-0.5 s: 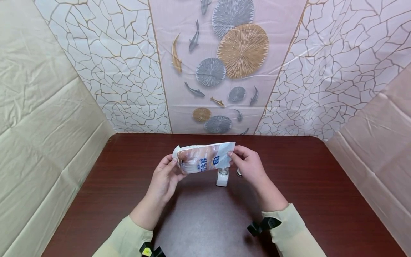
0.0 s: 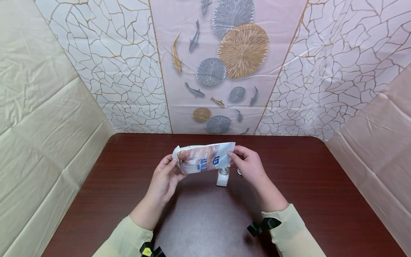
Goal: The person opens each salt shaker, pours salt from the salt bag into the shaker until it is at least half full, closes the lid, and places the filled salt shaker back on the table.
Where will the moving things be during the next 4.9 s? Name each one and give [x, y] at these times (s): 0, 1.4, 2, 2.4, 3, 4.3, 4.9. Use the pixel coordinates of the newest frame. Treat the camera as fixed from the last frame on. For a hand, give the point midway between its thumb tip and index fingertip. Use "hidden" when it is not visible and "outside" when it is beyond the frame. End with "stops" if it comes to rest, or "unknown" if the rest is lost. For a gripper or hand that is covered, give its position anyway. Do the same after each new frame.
white and blue salt bag: [204, 158] [202, 158] [201, 158] [200, 159] [196, 160] [192, 182] [191, 184]
left hand: [181, 158] [180, 158] [178, 160] [178, 161] [177, 164] [186, 182] [187, 185]
right hand: [232, 152] [231, 152] [229, 150] [226, 149] [219, 149] [198, 165] [193, 168]

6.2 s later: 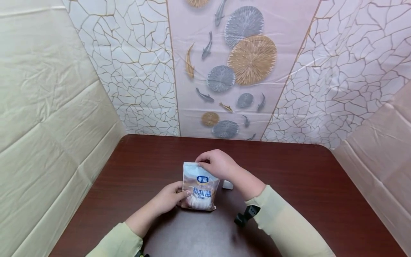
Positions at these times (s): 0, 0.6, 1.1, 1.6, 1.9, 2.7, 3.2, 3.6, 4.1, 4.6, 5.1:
left hand: [195, 190] [192, 189] [190, 188] [191, 189] [190, 189] [190, 182] [191, 181] [192, 181] [196, 180] [207, 177] [222, 175]
right hand: [201, 164] [199, 159] [198, 160] [199, 162] [200, 162] [194, 166] [222, 182] [252, 184] [261, 184] [259, 179] [255, 176]

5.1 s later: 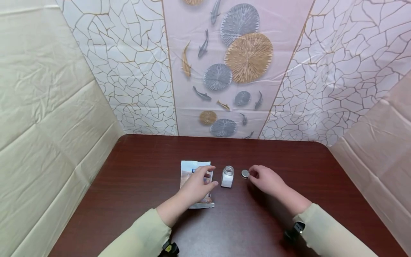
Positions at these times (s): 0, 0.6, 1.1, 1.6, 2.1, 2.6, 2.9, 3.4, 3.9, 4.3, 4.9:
small glass salt shaker: [227, 178] [229, 177] [232, 177] [235, 177] stops
round metal shaker lid: [245, 173] [245, 172] [244, 174] [244, 174] [244, 174] [244, 174] [245, 173] [246, 168] [247, 163] [244, 162] [238, 167]
left hand: [220, 174] [231, 172] [233, 173] [235, 173] [235, 175] stops
right hand: [253, 174] [248, 173] [248, 174] [248, 175] [248, 175] [248, 175] [248, 174] [248, 168] [248, 164] [244, 163] [238, 167]

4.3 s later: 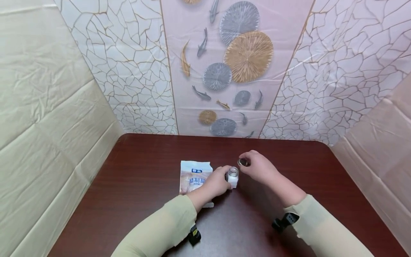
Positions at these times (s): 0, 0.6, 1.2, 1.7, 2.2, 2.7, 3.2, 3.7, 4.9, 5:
round metal shaker lid: [243, 162] [238, 167] [235, 170] stops
right hand: [244, 163] [238, 167] [236, 170] stops

